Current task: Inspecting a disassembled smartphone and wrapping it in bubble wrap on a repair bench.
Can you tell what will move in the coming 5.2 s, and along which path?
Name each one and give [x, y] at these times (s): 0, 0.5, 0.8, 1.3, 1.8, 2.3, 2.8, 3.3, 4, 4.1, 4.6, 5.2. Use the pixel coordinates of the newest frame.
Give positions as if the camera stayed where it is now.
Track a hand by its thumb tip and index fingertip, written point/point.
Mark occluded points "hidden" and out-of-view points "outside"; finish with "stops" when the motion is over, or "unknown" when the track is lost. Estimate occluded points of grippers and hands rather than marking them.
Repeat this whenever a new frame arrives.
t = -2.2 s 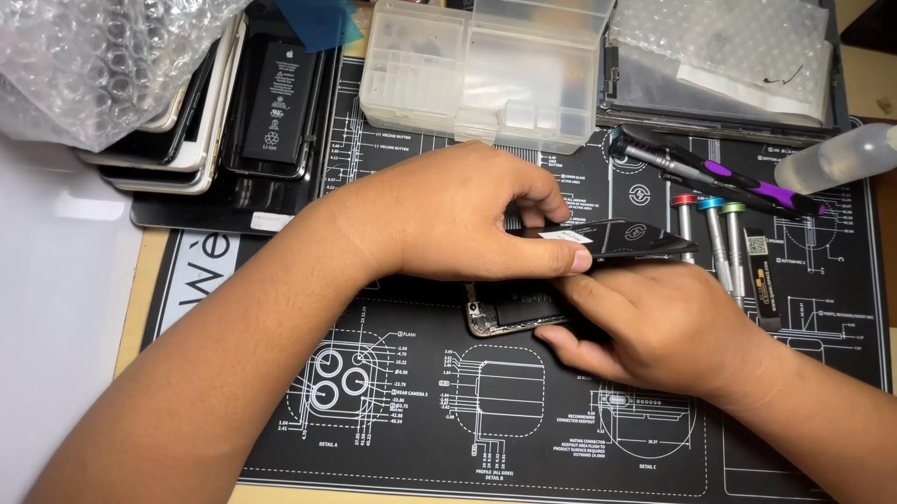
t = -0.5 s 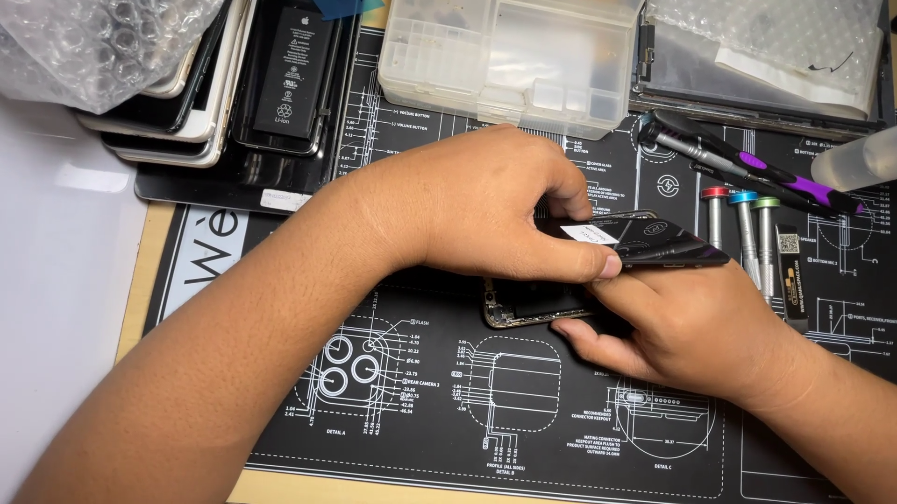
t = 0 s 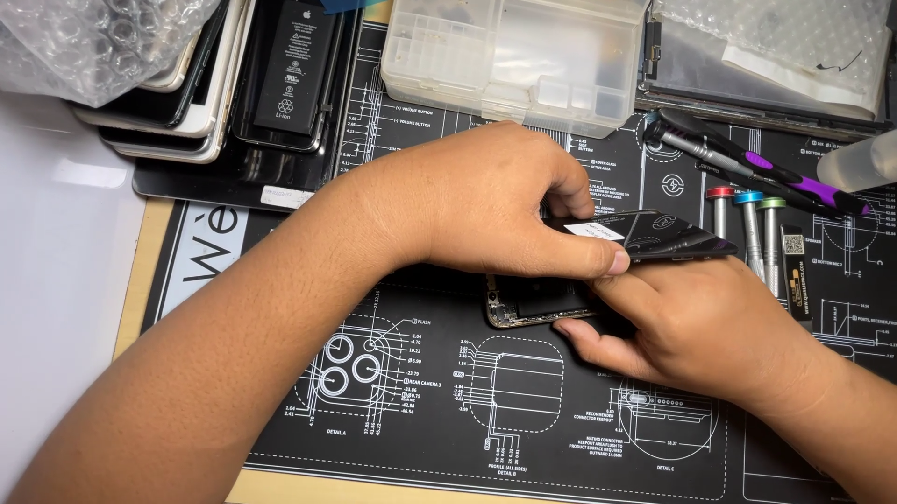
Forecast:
disassembled smartphone with black screen: [603, 272] [602, 272] [600, 270] [595, 276] [595, 272] [591, 276] stops
left hand: [619, 265]/[555, 258] [613, 266]/[549, 251] [617, 264]/[566, 248] [623, 255]/[574, 249] [627, 234]/[568, 253] [617, 246]/[570, 251] stops
right hand: [571, 325]/[616, 295] [572, 327]/[617, 286] [573, 325]/[609, 287] [597, 315]/[620, 269] [639, 265]/[625, 249] [617, 284]/[607, 257] [618, 288]/[607, 258] [612, 281]/[607, 263] [615, 282]/[615, 271] [624, 282]/[609, 258] [633, 282]/[619, 267] [610, 286]/[621, 284]

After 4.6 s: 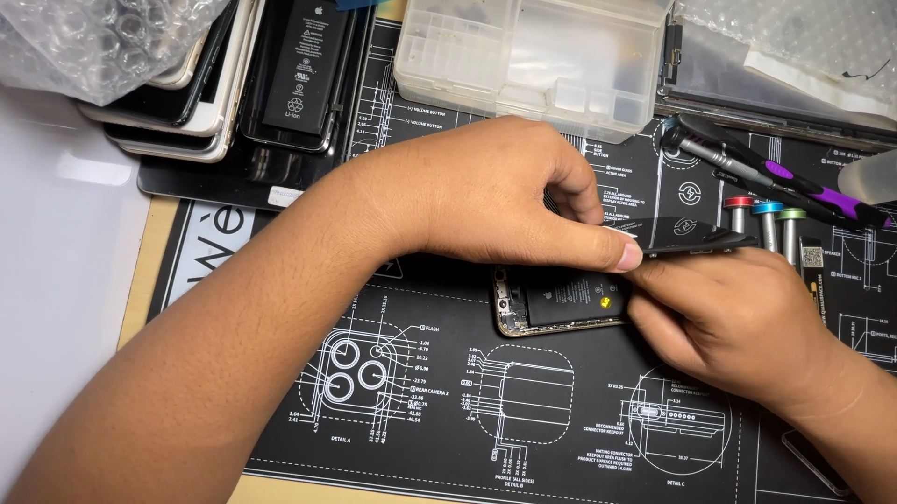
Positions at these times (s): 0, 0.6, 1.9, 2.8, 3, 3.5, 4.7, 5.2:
left hand: [631, 264]/[580, 263] [631, 263]/[581, 261] [637, 247]/[582, 251] [640, 246]/[592, 250] [636, 246]/[591, 249] [636, 248]/[591, 248] [639, 227]/[589, 243] [634, 223]/[589, 239]
right hand: [645, 292]/[631, 276] [621, 296]/[633, 294] [633, 286]/[610, 255] [624, 293]/[615, 265] [627, 285]/[611, 255] [629, 289]/[611, 255] [636, 283]/[604, 246] [636, 285]/[608, 243]

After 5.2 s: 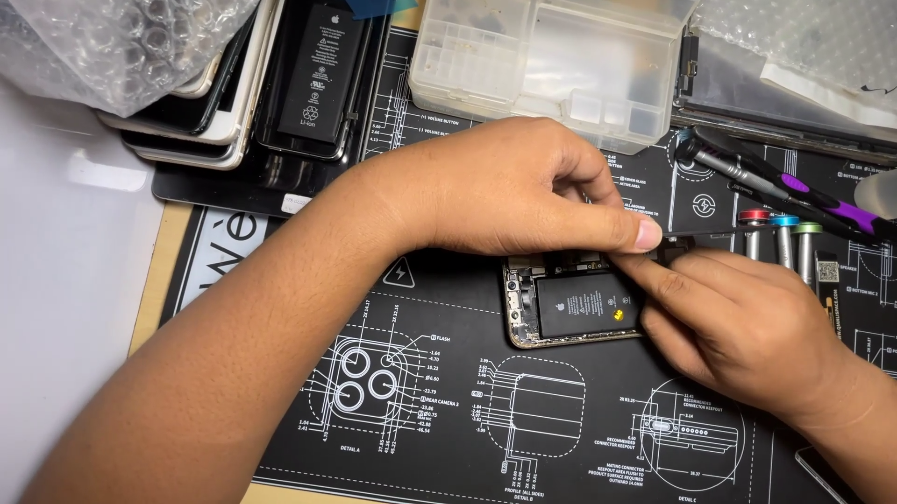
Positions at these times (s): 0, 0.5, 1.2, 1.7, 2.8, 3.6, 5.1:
disassembled smartphone with black screen: [608, 291] [608, 293] [607, 293] [605, 299] [602, 301] [602, 298] [642, 293]
left hand: [654, 240]/[604, 252] [658, 241]/[603, 254] [657, 246]/[602, 256] [647, 280]/[603, 262] [648, 280]/[605, 263] [656, 274]/[610, 255] [545, 349]/[543, 240]
right hand: [649, 298]/[621, 255] [654, 292]/[624, 257] [649, 301]/[617, 264] [640, 300]/[650, 303] [629, 303]/[654, 312] [626, 305]/[644, 301] [622, 350]/[636, 237]

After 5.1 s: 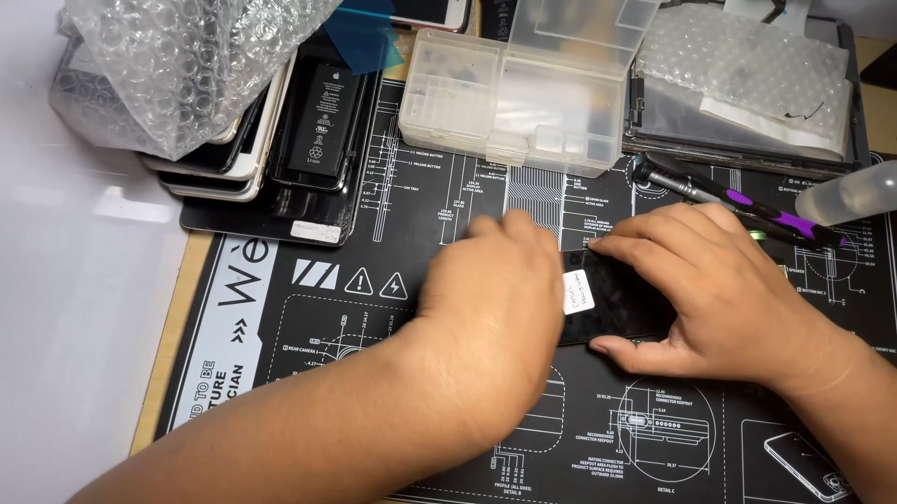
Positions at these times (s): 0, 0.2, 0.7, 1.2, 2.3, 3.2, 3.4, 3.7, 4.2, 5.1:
disassembled smartphone with black screen: [610, 297] [609, 293] [607, 262] [616, 262] [608, 261] [604, 262] [610, 264] [610, 253] [589, 244] [585, 262]
left hand: [529, 353]/[521, 254] [528, 337]/[520, 242] [512, 305]/[547, 208] [546, 229]/[569, 202] [538, 224]/[571, 196] [547, 236]/[568, 209] [544, 233]/[574, 212] [525, 211]/[572, 184] [497, 194]/[537, 173] [538, 264]/[588, 212]
right hand: [595, 349]/[600, 247] [594, 343]/[604, 245] [601, 319]/[642, 224] [615, 317]/[652, 233] [600, 311]/[624, 204] [591, 307]/[629, 207] [616, 298]/[653, 212] [736, 257]/[695, 246] [666, 300]/[703, 311] [649, 321]/[679, 327]

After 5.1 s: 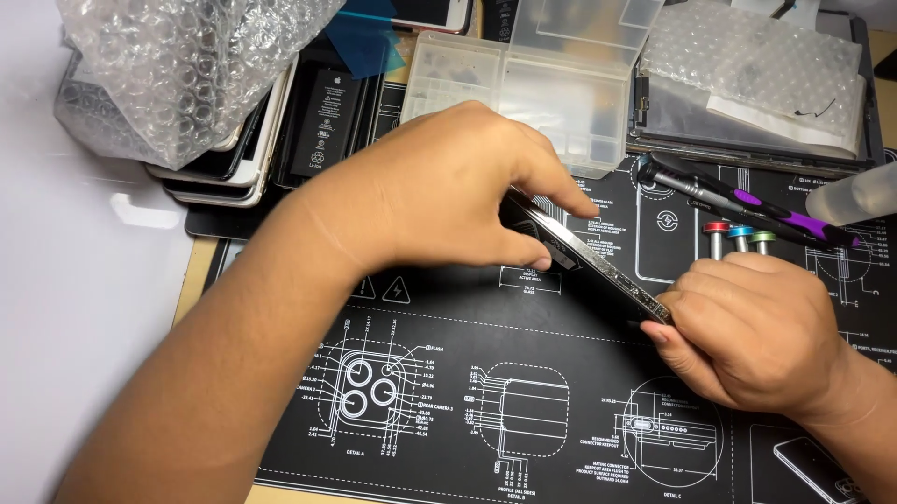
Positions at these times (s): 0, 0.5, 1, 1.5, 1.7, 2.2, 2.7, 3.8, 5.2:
disassembled smartphone with black screen: [586, 263] [603, 277] [610, 265] [690, 283] [738, 221] [756, 182] [648, 161] [666, 224] [722, 252]
left hand: [538, 266]/[588, 214] [580, 271]/[607, 264] [584, 261]/[613, 267] [666, 282]/[723, 267] [699, 226]/[748, 176] [694, 184]/[720, 97] [628, 176]/[603, 57] [689, 221]/[637, 154] [697, 257]/[713, 162]
right hand: [651, 323]/[683, 329] [652, 324]/[691, 334] [663, 316]/[698, 332] [730, 353]/[749, 269] [727, 312]/[738, 211] [669, 251]/[660, 249] [741, 218]/[721, 197] [706, 250]/[715, 240] [795, 310]/[807, 268]

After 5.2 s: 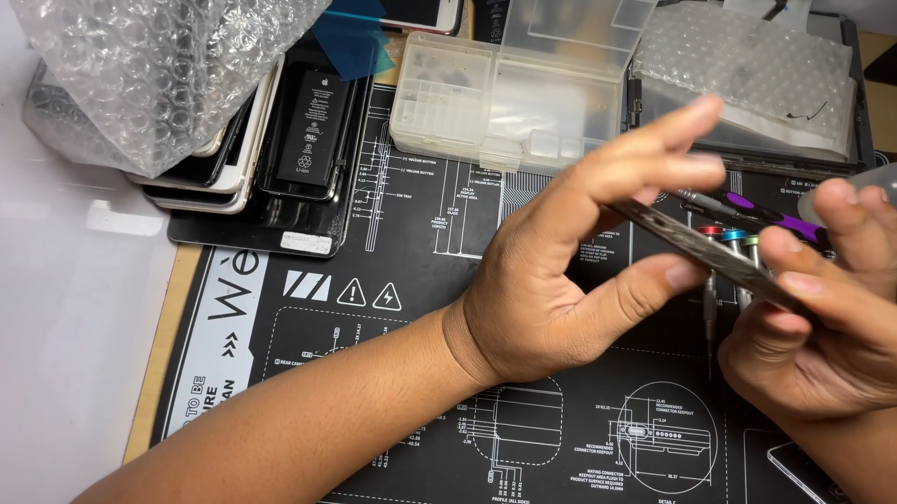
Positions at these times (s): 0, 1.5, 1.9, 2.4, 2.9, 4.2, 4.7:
disassembled smartphone with black screen: [715, 259] [752, 301] [715, 271] [732, 274] [749, 265] [703, 301] [637, 272]
left hand: [690, 266]/[706, 170] [715, 294]/[763, 274] [632, 249]/[705, 213] [569, 284]/[706, 219] [592, 271]/[707, 204] [598, 226]/[637, 189] [582, 162]/[598, 148]
right hand: [788, 317]/[799, 274] [762, 332]/outside [785, 304]/[823, 290] [791, 304]/[852, 297] [843, 289]/[890, 276] [770, 421]/[768, 363] [599, 369]/[599, 366]

